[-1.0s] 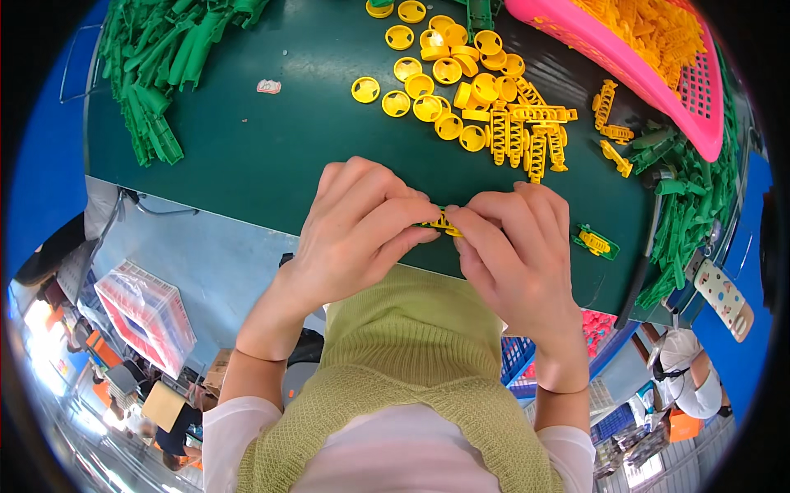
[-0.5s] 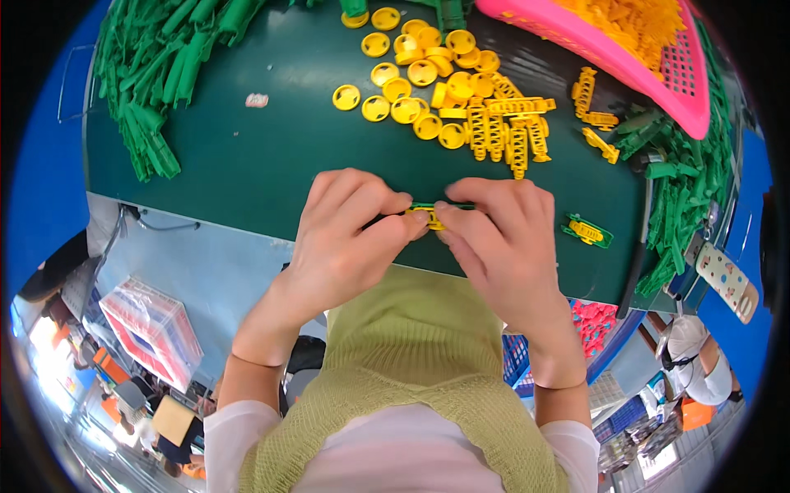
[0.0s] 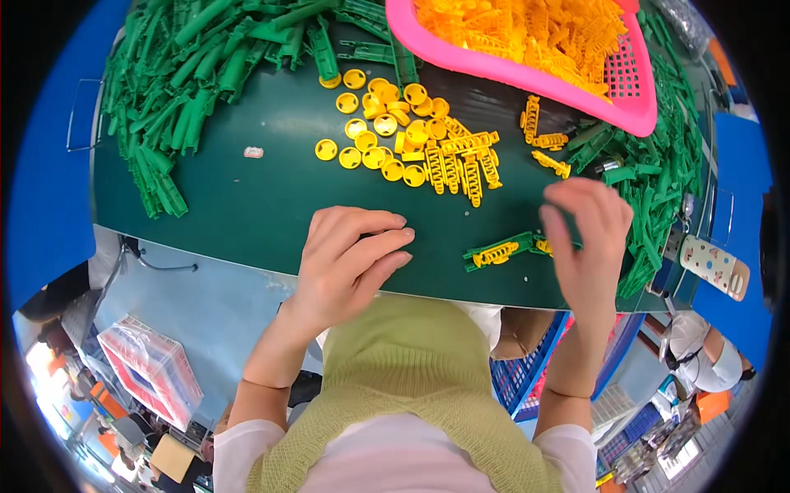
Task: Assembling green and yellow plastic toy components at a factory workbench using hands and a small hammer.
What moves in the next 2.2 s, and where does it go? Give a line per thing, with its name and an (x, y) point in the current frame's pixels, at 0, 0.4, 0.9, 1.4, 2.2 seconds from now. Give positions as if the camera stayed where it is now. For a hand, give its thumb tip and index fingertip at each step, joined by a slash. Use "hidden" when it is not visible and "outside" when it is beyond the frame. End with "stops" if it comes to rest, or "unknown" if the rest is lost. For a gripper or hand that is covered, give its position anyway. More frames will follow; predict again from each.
yellow plastic ladder piece: (552, 164) (531, 204) (516, 212) (516, 221) (399, 240)
left hand: (396, 258)/(404, 237) (342, 143)/(338, 118) (329, 97)/(335, 77) (331, 149)/(374, 103) (381, 255)/(382, 221)
right hand: (552, 215)/(555, 198) (539, 210)/(540, 198) (518, 218)/(525, 202) (514, 229)/(529, 217) (415, 256)/(421, 233)

